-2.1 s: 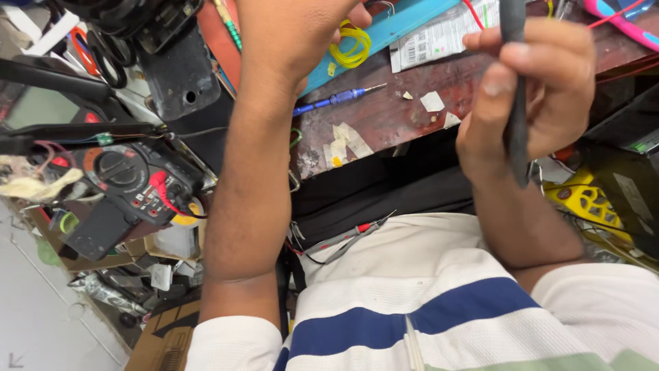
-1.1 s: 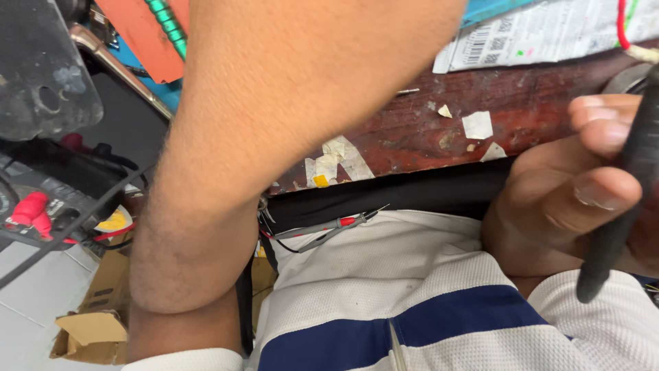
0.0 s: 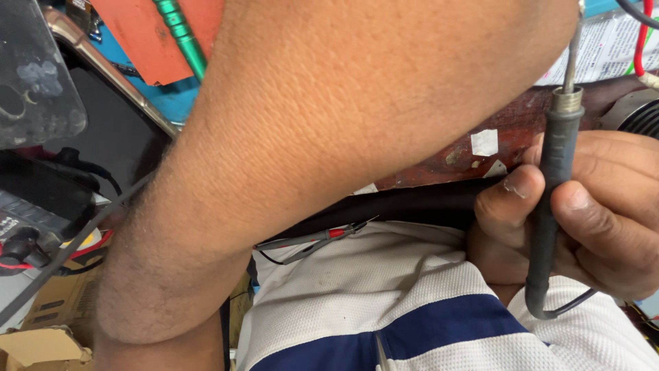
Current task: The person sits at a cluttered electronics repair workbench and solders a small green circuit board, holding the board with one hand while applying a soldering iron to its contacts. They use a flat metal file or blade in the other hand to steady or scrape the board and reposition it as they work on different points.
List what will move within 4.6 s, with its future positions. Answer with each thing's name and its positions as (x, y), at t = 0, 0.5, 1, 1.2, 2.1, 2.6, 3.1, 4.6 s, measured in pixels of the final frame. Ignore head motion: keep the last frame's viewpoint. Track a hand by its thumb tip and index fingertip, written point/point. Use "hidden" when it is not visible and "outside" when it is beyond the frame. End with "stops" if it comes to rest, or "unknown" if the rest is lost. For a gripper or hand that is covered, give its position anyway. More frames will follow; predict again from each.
dark gray soldering iron: (557, 155) (553, 146) (548, 144) (545, 140) (538, 137) (531, 140) (537, 144) (530, 142)
left hand: (503, 59)/(494, 70) (508, 68)/(497, 84) (502, 69)/(490, 89) (499, 67)/(486, 91) (494, 65)/(480, 99) (501, 67)/(483, 106) (511, 74)/(493, 118) (495, 92)/(482, 125)
right hand: (512, 162)/(577, 166) (502, 173)/(561, 180) (495, 165)/(552, 175) (488, 158)/(543, 165) (492, 141)/(530, 163) (487, 147)/(528, 162) (490, 181)/(524, 180) (480, 165)/(521, 168)

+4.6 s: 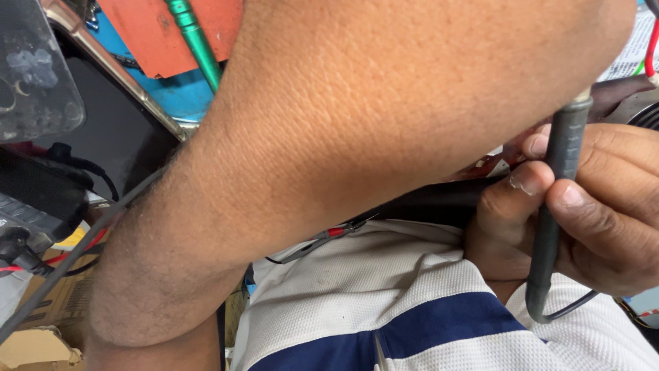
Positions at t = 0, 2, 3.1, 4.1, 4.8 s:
dark gray soldering iron: (563, 157) (657, 181) outside outside (645, 206)
right hand: (504, 176)/(558, 186) (560, 183)/outside (568, 186)/outside (562, 198)/outside (541, 206)/(643, 240)

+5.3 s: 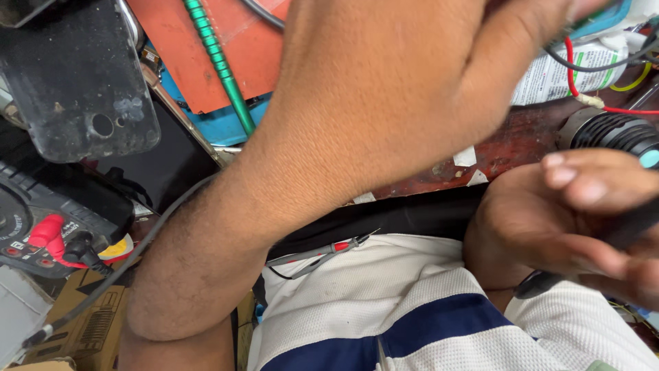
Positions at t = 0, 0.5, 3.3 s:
dark gray soldering iron: (633, 225) outside outside
small green circuit board: (587, 21) (608, 207) (512, 191)
black neckband earphones: (266, 15) (266, 15) (541, 41)
left hand: (546, 2)/(523, 4) (537, 205)/(531, 186) (467, 138)/(469, 126)
right hand: (593, 254)/(617, 206) (567, 176)/(642, 255) (581, 148)/outside

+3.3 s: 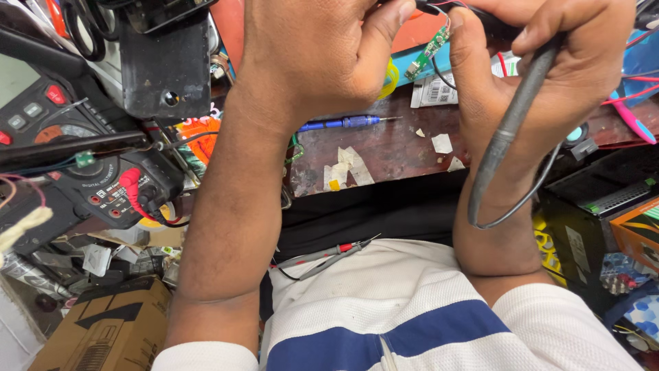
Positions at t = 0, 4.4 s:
dark gray soldering iron: (537, 74) outside
small green circuit board: (429, 52) (576, 110)
left hand: (399, 12)/(400, 10) (485, 295)/(469, 281)
right hand: (461, 31)/(519, 40) (644, 217)/(635, 169)

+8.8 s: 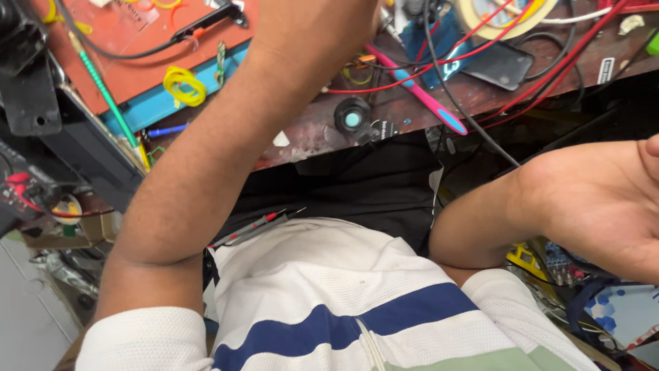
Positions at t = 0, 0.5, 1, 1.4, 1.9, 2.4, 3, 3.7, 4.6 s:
dark gray soldering iron: hidden hidden hidden (237, 132) (258, 128) (216, 155) (176, 108) (201, 111) (161, 116)
black smartphone in gold case: (88, 149) (88, 149) (88, 149) (75, 148) outside (65, 167) outside stops
black and red multimeter: (15, 165) (15, 165) (15, 165) (15, 165) (15, 165) (15, 165) outside outside outside

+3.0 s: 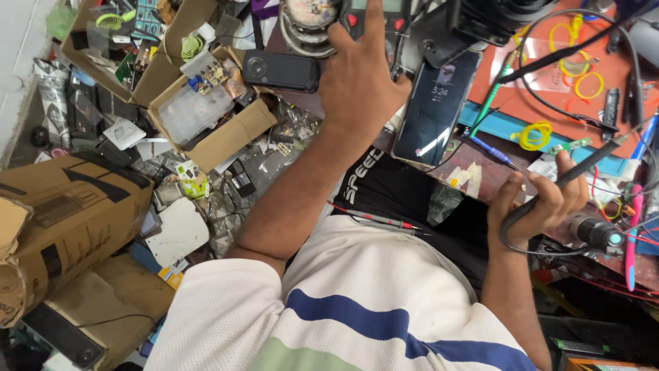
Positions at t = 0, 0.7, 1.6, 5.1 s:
dark gray soldering iron: (579, 170) (574, 178) (540, 157) (621, 205)
black and red multimeter: (376, 31) (287, 50) (353, 11) (458, 56)
left hand: (401, 78)/outside (304, 65)/(249, 5) (369, 66)/(343, 5) unknown
right hand: (517, 168)/(534, 177) (526, 176)/(542, 179) (493, 161)/(514, 163) (559, 200)/(594, 203)

